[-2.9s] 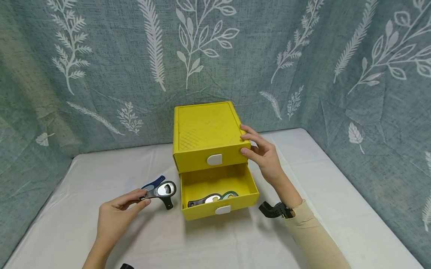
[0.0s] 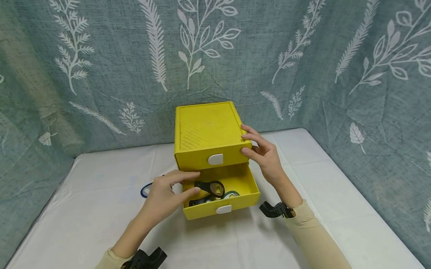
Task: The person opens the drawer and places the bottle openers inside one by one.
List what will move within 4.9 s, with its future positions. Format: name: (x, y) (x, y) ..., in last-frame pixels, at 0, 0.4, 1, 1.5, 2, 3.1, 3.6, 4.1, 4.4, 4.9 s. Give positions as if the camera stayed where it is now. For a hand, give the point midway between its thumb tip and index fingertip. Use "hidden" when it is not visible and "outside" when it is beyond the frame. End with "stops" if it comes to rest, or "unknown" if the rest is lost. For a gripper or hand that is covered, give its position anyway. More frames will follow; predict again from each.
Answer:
left hand: (191, 182) (166, 174) (145, 181) (149, 181) (153, 178) (196, 209) (206, 211) (209, 211) (208, 209) (206, 206)

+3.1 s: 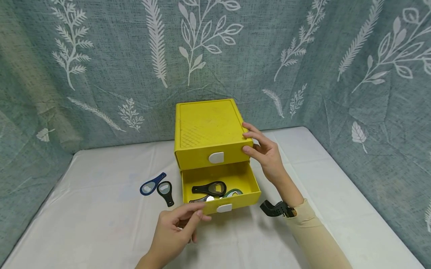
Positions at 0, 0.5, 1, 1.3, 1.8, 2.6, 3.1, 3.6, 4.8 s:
yellow middle drawer with white handle: (221, 191) (221, 191) (221, 192) (220, 190) (219, 189) (216, 178) (215, 173) stops
left hand: (196, 207) (207, 210) (209, 210) (209, 208) (206, 204) (205, 184) (204, 177) (204, 188) (209, 203)

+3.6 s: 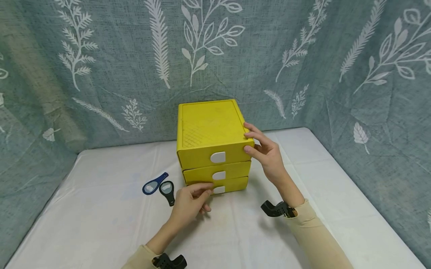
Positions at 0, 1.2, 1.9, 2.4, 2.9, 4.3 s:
yellow bottom drawer with white handle: (218, 187) (220, 195) (221, 204) stops
left hand: (205, 187) (210, 202) (188, 224) (157, 190) (162, 186) (158, 193)

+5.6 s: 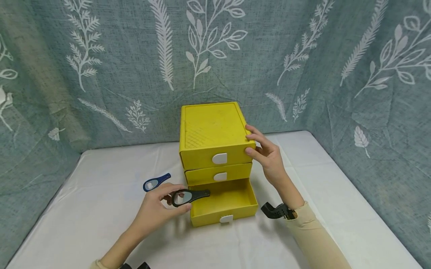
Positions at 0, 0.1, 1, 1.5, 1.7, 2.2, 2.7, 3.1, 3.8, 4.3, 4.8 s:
dark green bottle opener: (189, 197) (195, 196) (211, 212) stops
blue bottle opener: (156, 182) (156, 182) (156, 182) (156, 182) (156, 182) (156, 182) (156, 182) (156, 182) (155, 184) (151, 186) (142, 183)
left hand: (182, 195) (187, 195) (180, 187) (145, 178) (142, 178) (144, 177) (146, 180) (146, 181) (146, 183) (143, 183) (134, 181)

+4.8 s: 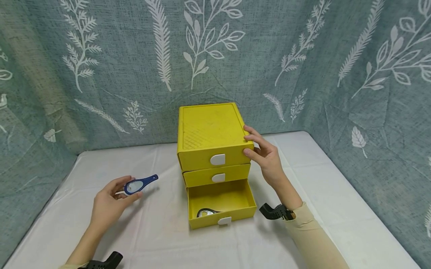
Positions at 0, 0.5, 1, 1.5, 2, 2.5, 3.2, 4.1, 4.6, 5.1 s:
blue bottle opener: (139, 185) (136, 183) (172, 191) (200, 197) (209, 193) (208, 200) stops
left hand: (131, 182) (128, 182) (161, 191) (189, 194) (198, 192) (196, 188) (215, 214) stops

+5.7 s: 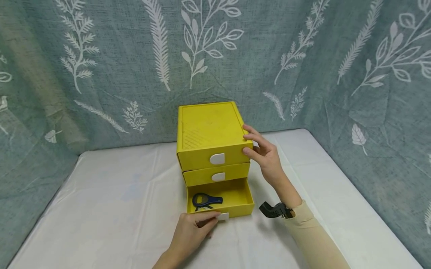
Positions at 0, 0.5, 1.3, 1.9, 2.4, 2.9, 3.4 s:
yellow bottom drawer with white handle: (220, 202) (220, 202) (219, 202) (220, 202) (218, 200) (218, 195) (217, 190)
left hand: (212, 215) (212, 215) (212, 215) (212, 215) (210, 209) (209, 201) (208, 191)

